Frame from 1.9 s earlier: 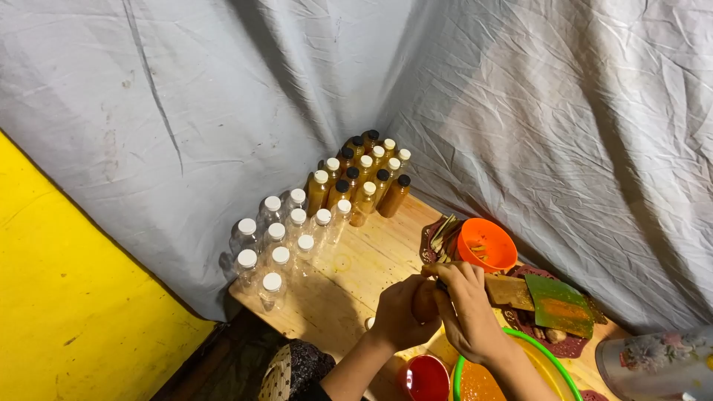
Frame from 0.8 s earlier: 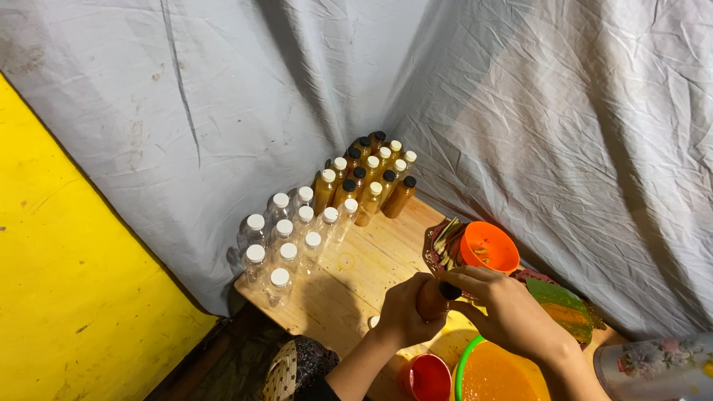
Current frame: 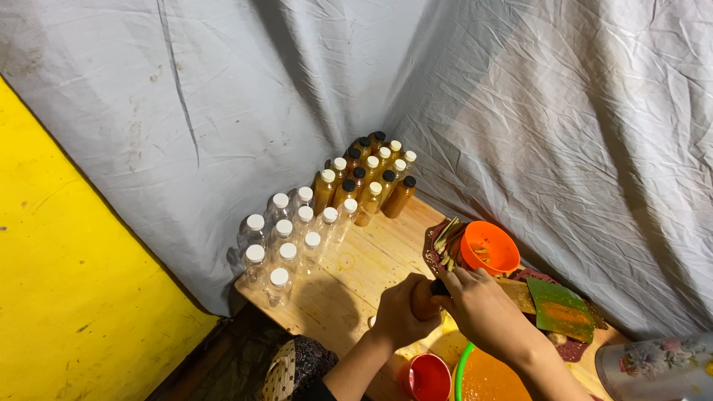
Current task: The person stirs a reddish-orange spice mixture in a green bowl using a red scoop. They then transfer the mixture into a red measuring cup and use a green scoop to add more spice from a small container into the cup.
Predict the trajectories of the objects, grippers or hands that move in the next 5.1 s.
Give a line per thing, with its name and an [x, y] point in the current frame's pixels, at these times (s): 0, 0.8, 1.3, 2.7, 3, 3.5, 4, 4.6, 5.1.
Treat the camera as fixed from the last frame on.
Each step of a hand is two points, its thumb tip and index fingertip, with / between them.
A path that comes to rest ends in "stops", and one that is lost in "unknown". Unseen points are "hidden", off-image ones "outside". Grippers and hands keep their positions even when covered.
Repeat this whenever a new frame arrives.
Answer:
filled bottle with black cap: [427, 297] [432, 236] [421, 188] [430, 197] stops
uncapped plastic bottle: hidden [434, 317] [434, 317] [432, 320] [430, 319] [421, 313] [428, 321] [433, 330] [447, 332]
left hand: [436, 311]/[429, 288] [436, 292]/[401, 242] [434, 303]/[419, 259] [435, 337]/[438, 294] [437, 340]/[437, 292] [428, 332]/[422, 293] [431, 341]/[427, 292] [424, 347]/[420, 295] [429, 345]/[424, 289]
right hand: [439, 302]/[445, 284] [447, 236]/[451, 223] [427, 183]/[432, 174] outside/[555, 397] outside outside outside outside outside

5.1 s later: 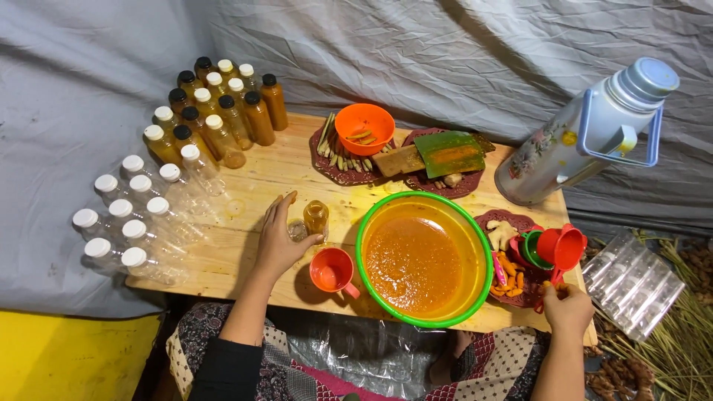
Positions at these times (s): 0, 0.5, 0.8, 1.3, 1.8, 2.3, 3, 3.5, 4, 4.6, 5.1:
red scoop with spout: [563, 248] [584, 246] [589, 243] [560, 237] [535, 241] [541, 241] [532, 241] [538, 247] [541, 247] [389, 254] [385, 255]
red long-handled strainer: [568, 247] [572, 240] [580, 239] [572, 235] [549, 236] [549, 236] [506, 221] [508, 232] stops
small green funnel: [536, 250] [536, 250] [536, 250] [536, 250] [536, 250] [526, 238] [496, 222] stops
left hand: [320, 238]/[294, 192] [352, 301]/[359, 297] [442, 378]/[450, 370] [529, 307]/[533, 298] [528, 273]/[520, 260] [543, 249]/[524, 246] [526, 265]/[493, 244] [507, 348]/[503, 308] [414, 355]/[423, 345] [392, 323]/[397, 322] [379, 309]/[388, 308]
right hand: [549, 286]/[558, 292] [569, 283]/[564, 279] [576, 283]/[565, 279] [567, 279]/[572, 273] [548, 281]/[553, 272] [543, 282]/[551, 270] [511, 261]/[513, 245] [540, 264]/[554, 254] [563, 280]/[562, 262] [432, 278]/[417, 257] [430, 279]/[418, 267]

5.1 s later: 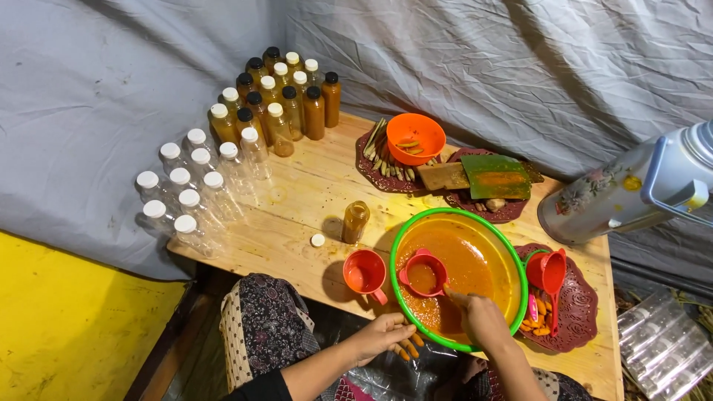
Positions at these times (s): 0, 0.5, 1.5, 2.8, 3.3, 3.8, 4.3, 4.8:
red scoop with spout: [423, 275] [442, 261] [444, 257] [438, 286] [452, 258] [451, 265] [431, 276] [453, 266]
left hand: [414, 329]/[421, 330] [409, 322]/[413, 324] [407, 317]/[409, 321] [412, 323]/[415, 318] [411, 322]/[412, 319] [410, 321]/[412, 317] [412, 321]/[413, 317] [433, 346]/[433, 341]
right hand: [465, 307]/[453, 294] [480, 293]/[470, 276] [482, 286]/[475, 271] [475, 303]/[468, 288] [470, 290]/[467, 277] [478, 294]/[473, 276] [463, 311]/[453, 296] [468, 307]/[467, 281]

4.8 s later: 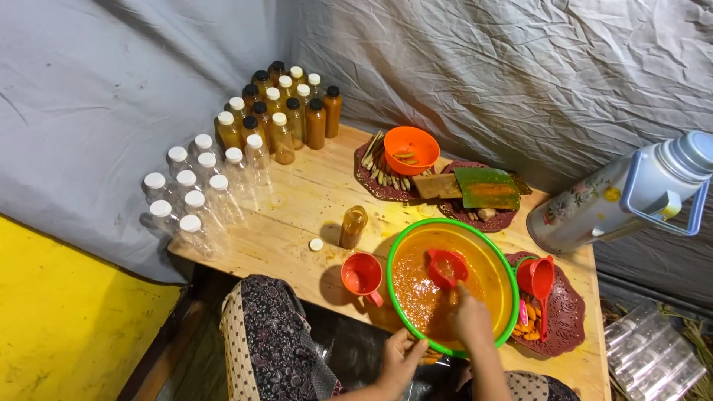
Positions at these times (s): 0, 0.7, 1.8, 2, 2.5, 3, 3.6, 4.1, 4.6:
red scoop with spout: [447, 268] [448, 259] [425, 282] [455, 275] [440, 276] [441, 262] [465, 275] [430, 287] [442, 263]
left hand: [427, 344]/[427, 339] [401, 315]/[400, 312] [426, 336]/[426, 333] [416, 328]/[415, 330] [407, 319]/[409, 319] [420, 340]/[425, 334] [412, 328]/[416, 326] [426, 340]/[429, 339] [411, 332]/[413, 337]
right hand: [461, 308]/[460, 283] [426, 289]/[451, 288] [442, 312]/[441, 300] [473, 300]/[475, 292] [449, 309]/[451, 297] [448, 286]/[453, 284] [477, 302]/[481, 295] [440, 316]/[448, 307] [443, 291]/[448, 284]

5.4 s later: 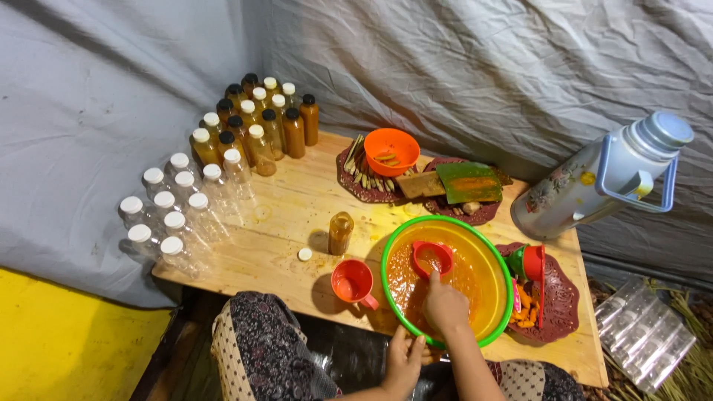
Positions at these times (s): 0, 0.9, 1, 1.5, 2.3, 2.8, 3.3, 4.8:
red scoop with spout: [431, 260] [426, 267] [426, 275] [443, 260] [442, 270] [463, 271] [433, 290] [428, 293]
left hand: [424, 340]/[422, 329] [404, 319]/[403, 321] [406, 317]/[404, 316] [417, 336]/[418, 326] [410, 328]/[408, 320] [419, 338]/[413, 335] [405, 320]/[404, 317] [411, 329]/[410, 319]
right hand: [434, 295]/[439, 276] [435, 297]/[436, 289] [435, 307]/[440, 294] [447, 289]/[454, 283] [441, 303]/[452, 290] [476, 295]/[480, 291] [449, 322]/[450, 312] [444, 326]/[446, 316]

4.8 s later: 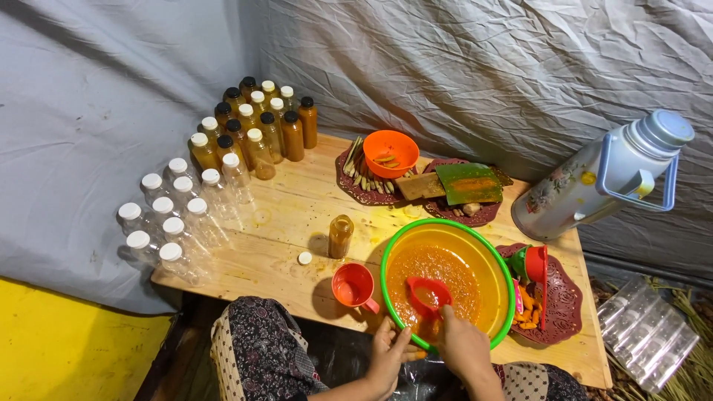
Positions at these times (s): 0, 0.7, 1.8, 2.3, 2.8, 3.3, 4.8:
red scoop with spout: [428, 295] [407, 270] [448, 260] [418, 276] [447, 263] [444, 266] [448, 293]
green-rimmed mixing bowl: [448, 286] [440, 272] [444, 276] [444, 276] [443, 278] [443, 279] [458, 289]
left hand: [410, 332]/[409, 322] [421, 335]/[422, 329] [411, 324]/[410, 319] [412, 324]/[411, 312] [421, 335]/[421, 328] [402, 319]/[400, 314] [417, 331]/[420, 336]
right hand: [443, 329]/[446, 319] [421, 297]/[425, 287] [467, 283]/[470, 276] [431, 303]/[436, 294] [452, 286]/[457, 283] [464, 286]/[466, 278] [471, 313]/[472, 302]

